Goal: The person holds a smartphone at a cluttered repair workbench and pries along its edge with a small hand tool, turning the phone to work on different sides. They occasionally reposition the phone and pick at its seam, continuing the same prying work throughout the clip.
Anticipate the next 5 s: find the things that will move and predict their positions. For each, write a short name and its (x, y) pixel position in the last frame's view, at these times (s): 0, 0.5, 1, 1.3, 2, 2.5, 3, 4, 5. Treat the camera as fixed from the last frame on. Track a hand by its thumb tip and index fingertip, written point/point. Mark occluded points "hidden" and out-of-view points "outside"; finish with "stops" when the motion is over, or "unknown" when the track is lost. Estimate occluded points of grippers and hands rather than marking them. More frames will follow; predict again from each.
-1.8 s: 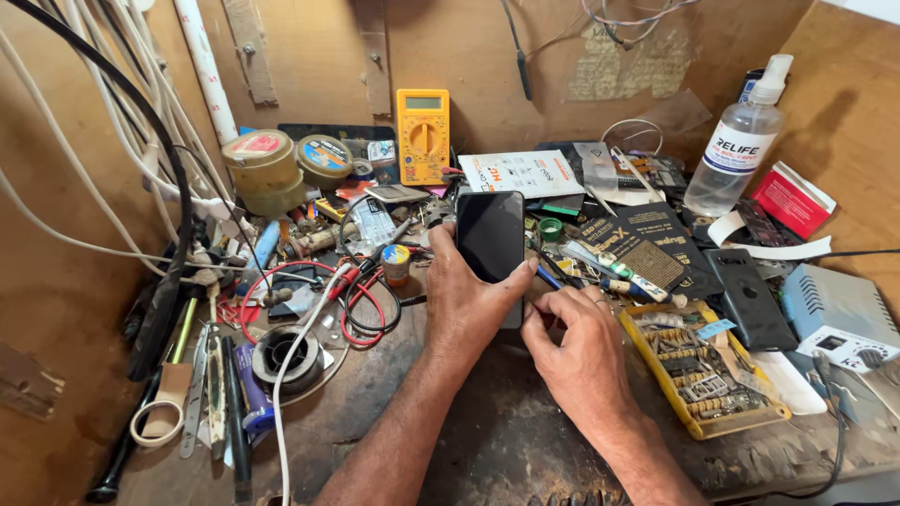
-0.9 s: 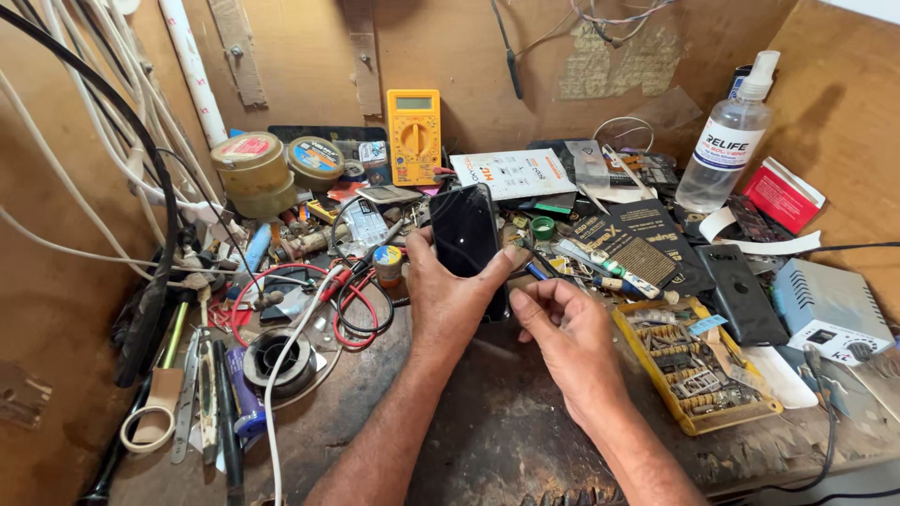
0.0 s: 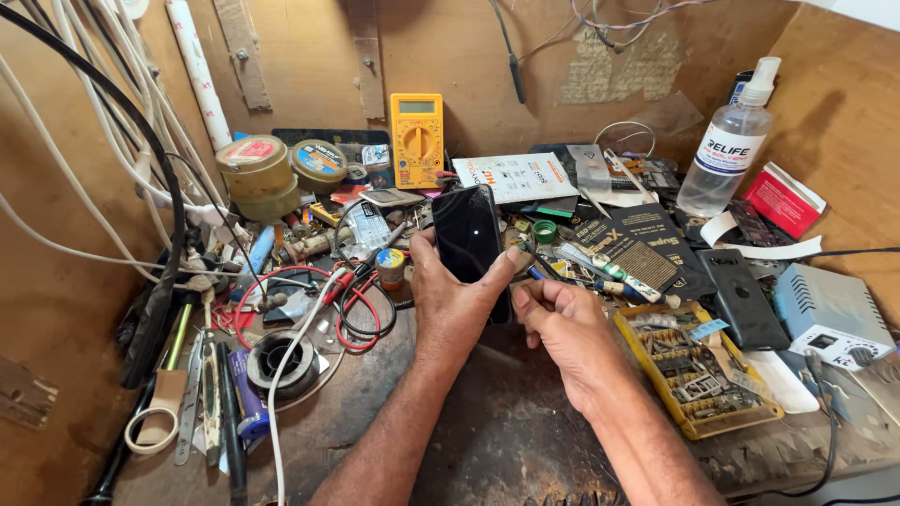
left hand: (513, 254)/(447, 231) (508, 251)/(448, 236) (501, 246)/(469, 234) (498, 247)/(468, 231) (497, 241)/(459, 233) (494, 237)/(451, 228) (502, 239)/(461, 223) (506, 244)/(476, 233) (503, 242)/(469, 230)
right hand: (510, 292)/(508, 307) (548, 296)/(538, 302) (575, 301)/(577, 298) (561, 312)/(572, 308) (549, 280)/(545, 271) (533, 268)/(526, 251) (546, 281)/(548, 278) (539, 277)/(539, 267) (529, 281)/(531, 271)

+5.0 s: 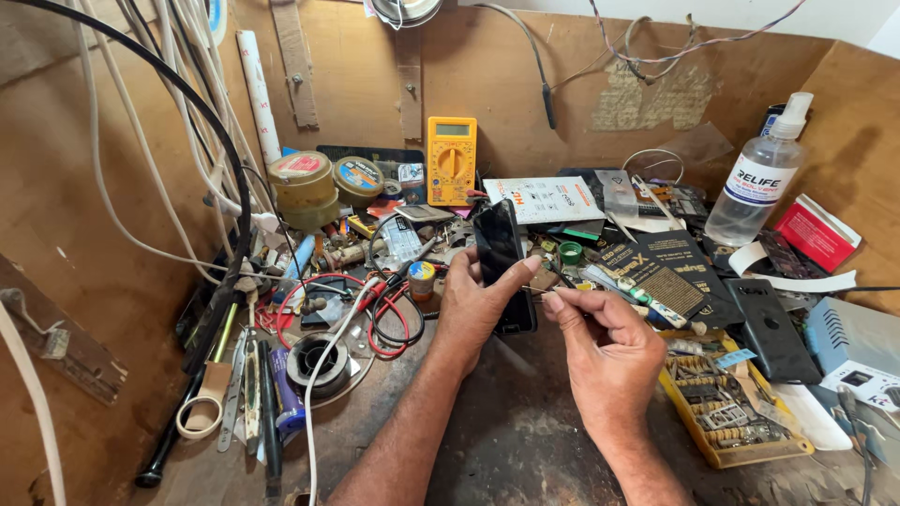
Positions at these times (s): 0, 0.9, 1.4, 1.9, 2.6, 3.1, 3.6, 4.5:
small thin metal pry tool: (537, 291) (556, 280) (553, 263) (547, 265) (551, 273) (551, 272) (551, 273) (561, 274)
left hand: (530, 262)/(497, 249) (523, 258)/(462, 248) (523, 260)/(467, 247) (524, 261)/(470, 250) (514, 255)/(471, 251) (515, 257)/(476, 254) (521, 258)/(479, 251) (535, 252)/(487, 247)
right hand: (555, 300)/(557, 291) (578, 281)/(579, 274) (570, 276)/(572, 270) (562, 277)/(566, 270) (572, 281)/(574, 277) (568, 282)/(573, 278) (563, 282)/(569, 277) (569, 284)/(574, 275)

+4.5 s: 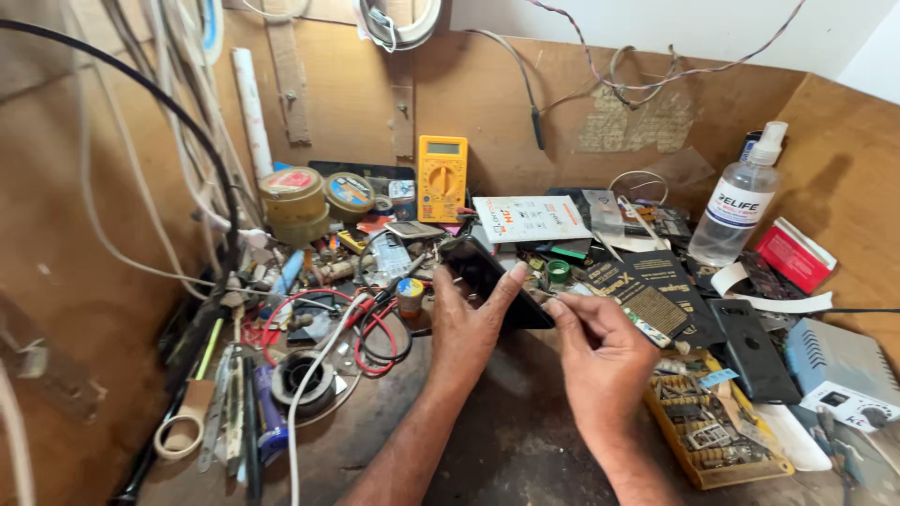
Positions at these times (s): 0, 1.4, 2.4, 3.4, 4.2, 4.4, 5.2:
small thin metal pry tool: (547, 295) (543, 292) (540, 303) (536, 336) (540, 335) (533, 334) (533, 339)
left hand: (522, 274)/(475, 267) (525, 265)/(474, 261) (516, 272)/(455, 279) (507, 274)/(466, 276) (510, 274)/(458, 267) stops
right hand: (555, 305)/(559, 297) (557, 295)/(557, 292) (559, 297)/(563, 299) (544, 346)/(546, 331) (552, 343)/(550, 343) (544, 348)/(544, 341) (545, 349)/(546, 348)

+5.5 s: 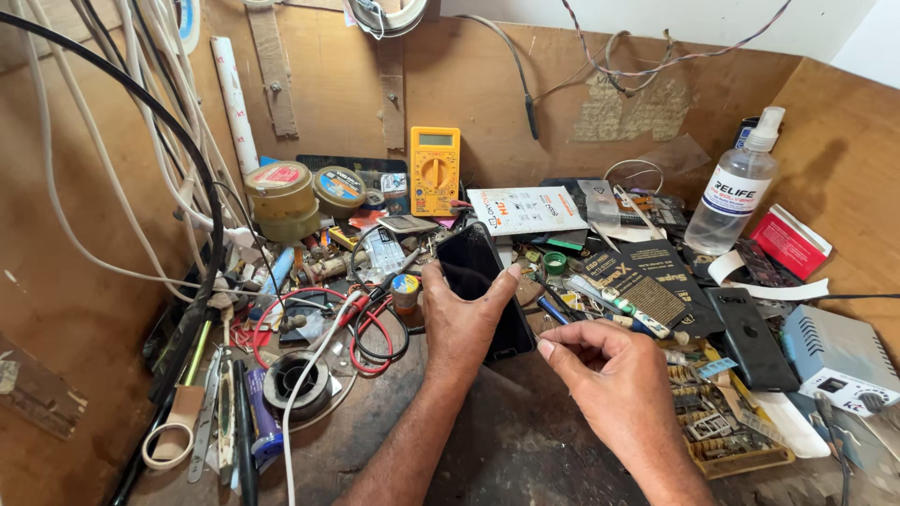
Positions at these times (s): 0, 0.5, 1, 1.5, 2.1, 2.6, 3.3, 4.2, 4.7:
black smartphone: (482, 287) (483, 286) (484, 287) (483, 289) (479, 288) (467, 286) (463, 290) (477, 284) (488, 285)
small thin metal pry tool: (536, 337) (536, 337) (538, 338) (545, 337) (553, 328) (531, 322) (531, 323) (559, 337) hidden
left hand: (515, 271)/(451, 265) (517, 272)/(450, 264) (519, 273)/(459, 268) (519, 275)/(453, 264) (518, 274)/(447, 266) (502, 268)/(437, 276) (499, 272)/(432, 287) (512, 269)/(443, 259) (529, 279)/(460, 259)
right hand: (547, 347)/(547, 345) (547, 348)/(550, 345) (547, 350)/(549, 342) (545, 341)/(552, 345) (546, 341)/(551, 338) (532, 338)/(542, 331) (533, 334)/(542, 333) (556, 345)/(565, 345) (550, 342)/(551, 332)

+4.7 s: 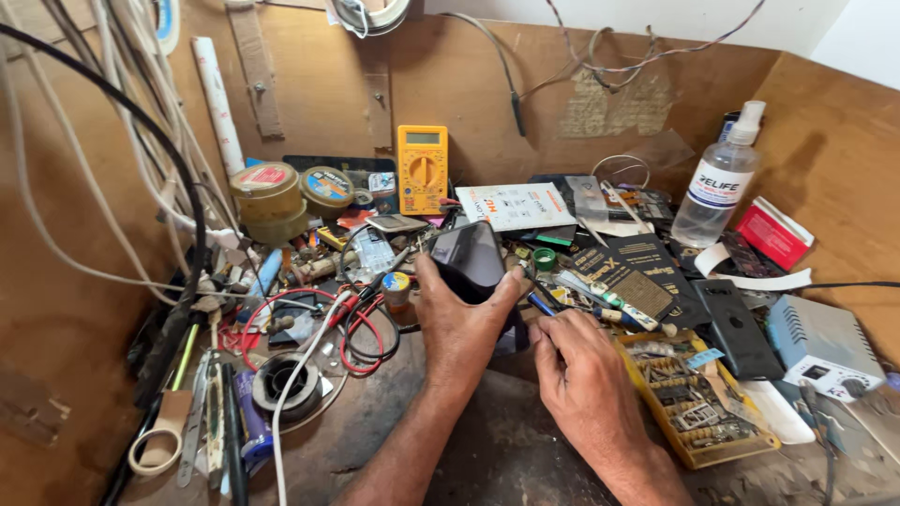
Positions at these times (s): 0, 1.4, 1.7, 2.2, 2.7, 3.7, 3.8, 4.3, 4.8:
black smartphone: (477, 282) (496, 287) (480, 279) (496, 289) (504, 287) (487, 281) (488, 281) (492, 279) (461, 278)
left hand: (517, 275)/(448, 257) (532, 284)/(471, 252) (519, 278)/(459, 248) (487, 274)/(474, 226) (495, 271)/(484, 233) (522, 269)/(470, 258) (522, 270)/(467, 259) (528, 269)/(468, 256) (499, 258)/(429, 257)
right hand: (539, 338)/(540, 328) (530, 346)/(545, 350) (537, 337)/(547, 339) (529, 342)/(542, 331) (536, 343)/(550, 331) (540, 316)/(547, 318) (542, 316)/(549, 317) (547, 313)/(549, 316) (514, 303)/(511, 320)

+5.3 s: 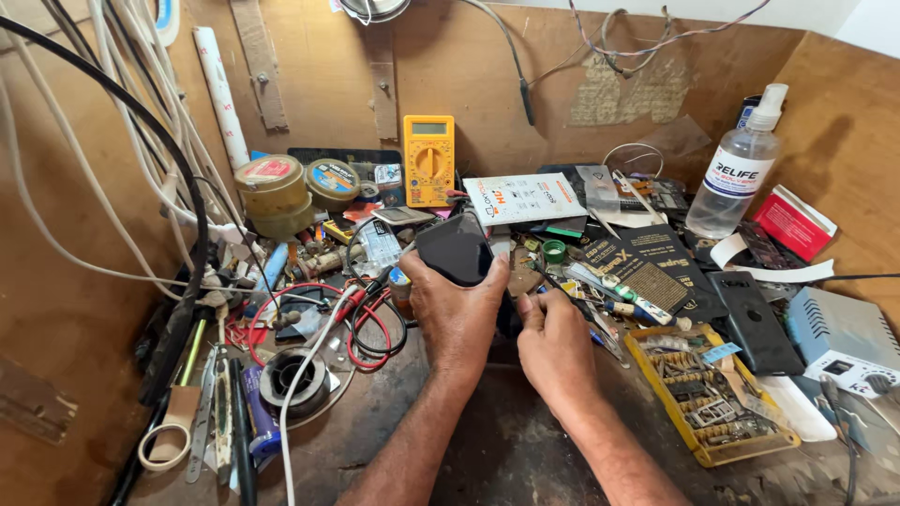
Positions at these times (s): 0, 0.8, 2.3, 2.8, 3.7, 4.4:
left hand: (503, 257)/(435, 253) (494, 253)/(416, 248) (497, 255)/(430, 251) (501, 257)/(437, 252) (500, 254)/(431, 254) (494, 256)/(419, 258)
right hand: (528, 295)/(535, 306) (542, 324)/(570, 329) (540, 322)/(538, 320) (533, 327)/(532, 324) (521, 318)/(525, 323) (516, 317)/(524, 315)

